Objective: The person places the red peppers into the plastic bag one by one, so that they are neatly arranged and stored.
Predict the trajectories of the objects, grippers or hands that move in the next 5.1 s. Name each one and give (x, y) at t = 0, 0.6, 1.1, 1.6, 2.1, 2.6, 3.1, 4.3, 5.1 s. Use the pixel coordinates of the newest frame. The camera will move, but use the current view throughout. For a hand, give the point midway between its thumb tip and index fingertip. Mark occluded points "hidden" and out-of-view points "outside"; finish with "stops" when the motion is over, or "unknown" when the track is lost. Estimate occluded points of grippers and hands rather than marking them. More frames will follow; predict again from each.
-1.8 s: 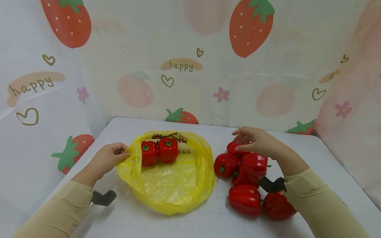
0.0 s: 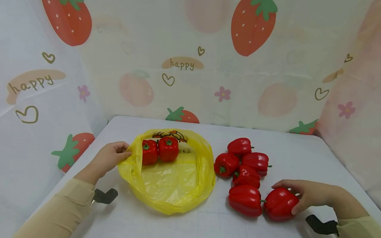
red bell pepper: (281, 204) (278, 193) (277, 186) (277, 186) (281, 185) (281, 182) (279, 181) (277, 180) (276, 182)
right hand: (273, 193) (270, 184) (269, 179) (270, 180) (275, 179) (273, 176) (272, 174) (266, 170) (269, 176)

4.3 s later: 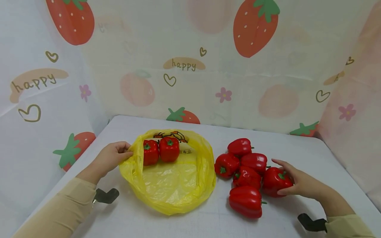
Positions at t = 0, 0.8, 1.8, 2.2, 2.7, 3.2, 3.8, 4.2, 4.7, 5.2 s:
red bell pepper: (277, 182) (276, 183) (278, 172) (255, 163) (216, 154) (187, 152) (179, 152) (169, 153) (157, 158) (152, 162)
right hand: (266, 171) (269, 177) (274, 168) (251, 159) (214, 152) (187, 149) (180, 149) (170, 151) (160, 155) (155, 158)

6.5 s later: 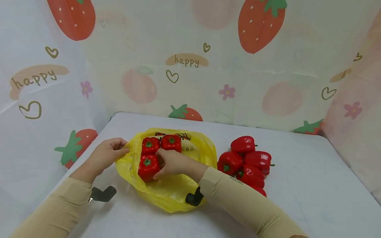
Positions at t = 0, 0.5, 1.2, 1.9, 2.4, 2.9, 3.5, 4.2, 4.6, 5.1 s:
right hand: (155, 165) (152, 169) (155, 169) (170, 153) (189, 145) (217, 143) (239, 155) (257, 172) (260, 182) (259, 197)

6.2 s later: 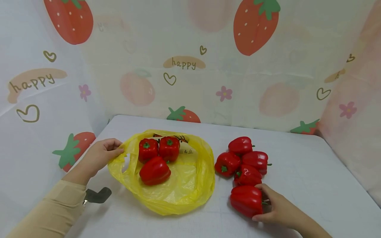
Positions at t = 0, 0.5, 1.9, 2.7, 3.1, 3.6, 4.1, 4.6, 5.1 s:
red bell pepper: (246, 202) (247, 202) (221, 163) (191, 155) (189, 150) (188, 148) stops
right hand: (245, 195) (246, 195) (221, 161) (191, 151) (188, 147) (188, 144) (189, 143) (190, 143) (192, 140)

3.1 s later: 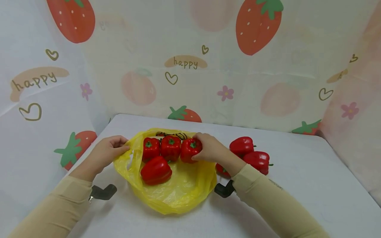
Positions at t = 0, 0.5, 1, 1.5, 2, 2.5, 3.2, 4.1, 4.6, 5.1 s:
right hand: (190, 147) (189, 143) (190, 143) (191, 142) (193, 140) (194, 141) (192, 136) (169, 154) (169, 160) (167, 162)

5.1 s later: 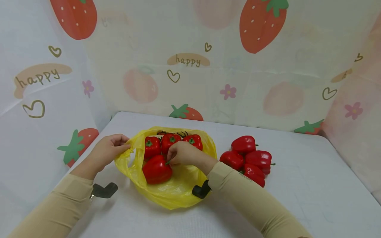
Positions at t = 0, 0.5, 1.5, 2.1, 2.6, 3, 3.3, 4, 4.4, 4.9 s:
red bell pepper: (157, 169) (154, 168) (148, 169) (147, 169) (147, 171) (147, 171) (147, 168) stops
left hand: (134, 144) (133, 142) (136, 150) (133, 154) (136, 157) stops
right hand: (169, 160) (160, 157) (146, 158) (143, 153) (140, 153) (140, 154) (144, 158) (146, 161) stops

